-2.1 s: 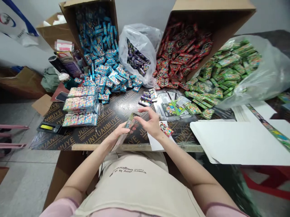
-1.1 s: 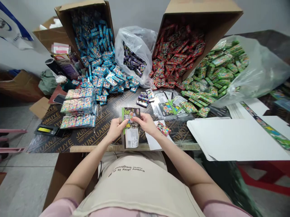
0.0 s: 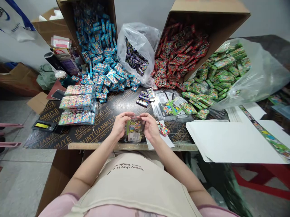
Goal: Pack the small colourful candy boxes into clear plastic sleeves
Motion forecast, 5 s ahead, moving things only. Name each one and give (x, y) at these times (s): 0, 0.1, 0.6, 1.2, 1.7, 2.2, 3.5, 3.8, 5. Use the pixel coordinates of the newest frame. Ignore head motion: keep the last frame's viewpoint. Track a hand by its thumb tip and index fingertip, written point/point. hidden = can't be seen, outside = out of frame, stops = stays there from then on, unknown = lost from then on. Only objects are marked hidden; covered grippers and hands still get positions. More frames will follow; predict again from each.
clear sleeve with printed card: (135, 129) (135, 130) (136, 132) (134, 132) (110, 120) (115, 124) (110, 126) (110, 127) (119, 124)
blue candy box: hidden hidden hidden hidden hidden hidden (130, 121) (135, 119) (133, 121)
left hand: (132, 118)/(134, 115) (132, 121)/(135, 117) (135, 123)/(134, 122) (128, 127)/(130, 126) (101, 125)/(95, 123) (104, 126)/(99, 119) (133, 126)/(132, 128) (129, 126)/(127, 121) (124, 131)/(120, 110)
right hand: (142, 117)/(141, 116) (141, 118)/(142, 117) (142, 121)/(141, 120) (139, 134)/(143, 118) (124, 104)/(128, 92) (120, 86)/(115, 79) (129, 131)/(126, 112) (134, 125)/(134, 111) (133, 130)/(137, 110)

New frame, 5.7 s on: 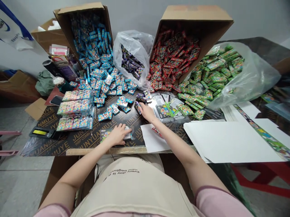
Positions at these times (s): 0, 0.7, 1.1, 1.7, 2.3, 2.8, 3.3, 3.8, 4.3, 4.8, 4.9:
clear sleeve with printed card: (116, 134) (114, 130) (118, 130) (120, 129) (122, 126) (120, 132) (118, 133) (115, 129) (120, 129) (129, 130) (130, 131)
purple candy box: (138, 108) (136, 117) (133, 127) (134, 127) hidden hidden hidden hidden hidden hidden hidden
red candy box: hidden hidden hidden hidden hidden (158, 85) (139, 113) (137, 117) (136, 126) (139, 128) (140, 129)
left hand: (123, 142)/(132, 130) (122, 135)/(122, 115) (123, 136)/(119, 115) (123, 136)/(120, 112) (126, 132)/(123, 112) (126, 138)/(129, 120) (125, 139)/(128, 121) (123, 133)/(119, 114) (126, 135)/(122, 113) (130, 136)/(125, 114) (130, 135)/(125, 114)
right hand: (138, 107)/(138, 105) (135, 123)/(133, 108) (132, 135)/(128, 119) (134, 135)/(129, 120) (131, 132)/(128, 119) (158, 87)/(156, 81) (141, 109)/(140, 106) (137, 123)/(134, 109) (139, 133)/(134, 118) (142, 135)/(134, 120) (141, 134)/(135, 119)

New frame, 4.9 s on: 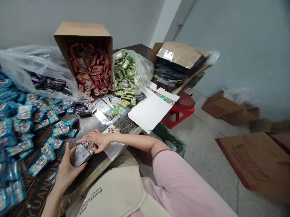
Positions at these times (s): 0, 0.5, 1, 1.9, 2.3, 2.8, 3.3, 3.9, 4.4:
clear sleeve with printed card: (79, 157) (75, 159) (61, 179) (69, 168) (66, 161) (68, 163) (75, 161) stops
green candy box: hidden hidden (93, 127) (86, 150) (78, 146) (76, 150) hidden hidden hidden
left hand: (85, 160)/(66, 142) (87, 157)/(67, 143) (84, 143)/(85, 138) (80, 170)/(68, 148) (77, 165)/(59, 145) (77, 169)/(60, 145) (56, 153)/(65, 150) (60, 151)/(59, 149) (64, 149)/(62, 148)
right hand: (94, 151)/(79, 141) (100, 123)/(99, 112) (97, 131)/(95, 119) (90, 157)/(78, 143) (84, 154)/(67, 140) (82, 159)/(62, 147) (67, 140)/(72, 131) (74, 142)/(75, 134) (71, 142)/(74, 141)

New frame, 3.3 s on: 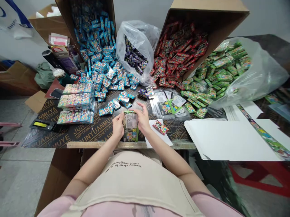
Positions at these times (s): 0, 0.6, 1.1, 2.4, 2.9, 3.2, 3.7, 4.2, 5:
white sticker sheet: (159, 136) (159, 136) (159, 136) (161, 124) (154, 134) (154, 135) (152, 139) (150, 139) (149, 138)
left hand: (124, 112)/(127, 114) (126, 113)/(126, 110) (131, 113)/(128, 111) (157, 130)/(155, 129) (154, 130)/(147, 126) (152, 125)/(148, 127) (152, 126)/(147, 130) (149, 126)/(146, 129) (148, 126)/(146, 129)
right hand: (134, 108)/(137, 104) (137, 113)/(138, 107) (136, 111)/(136, 112) (158, 130)/(154, 119) (166, 126)/(163, 120) (159, 125)/(160, 128) (158, 125)/(156, 124) (156, 125)/(155, 123) (159, 124)/(171, 107)

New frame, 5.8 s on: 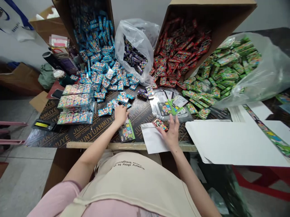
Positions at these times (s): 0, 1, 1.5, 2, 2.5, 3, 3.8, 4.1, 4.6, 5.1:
clear sleeve with printed card: (126, 129) (129, 129) (127, 124) (132, 117) (127, 130) (127, 130) (81, 117) (69, 118) (71, 116) (71, 116)
clear sleeve with printed card: hidden hidden hidden hidden hidden hidden hidden (168, 103) (174, 98) (128, 118)
left hand: (132, 113)/(131, 112) (130, 118)/(127, 118) (125, 117)/(124, 114) (121, 122)/(116, 113) (127, 120)/(129, 120) (128, 120)/(128, 119) (96, 123)/(98, 117) (86, 122)/(87, 116) (97, 115)/(94, 109) (120, 110)/(134, 109)

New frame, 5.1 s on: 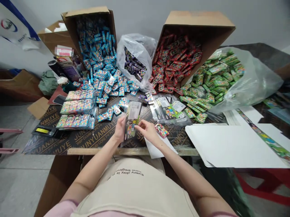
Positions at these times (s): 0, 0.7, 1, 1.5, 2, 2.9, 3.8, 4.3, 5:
clear sleeve with printed card: (131, 122) (119, 128) (113, 122) (133, 133) (126, 134) (137, 125) (138, 133) (140, 134) (141, 135)
right hand: (134, 126)/(139, 127) (141, 122)/(145, 123) (130, 130)/(136, 128) (132, 135)/(136, 130) (135, 122)/(137, 112) (139, 124)/(138, 121) (143, 121)/(143, 119) (148, 121)/(147, 119) (148, 128)/(145, 125)

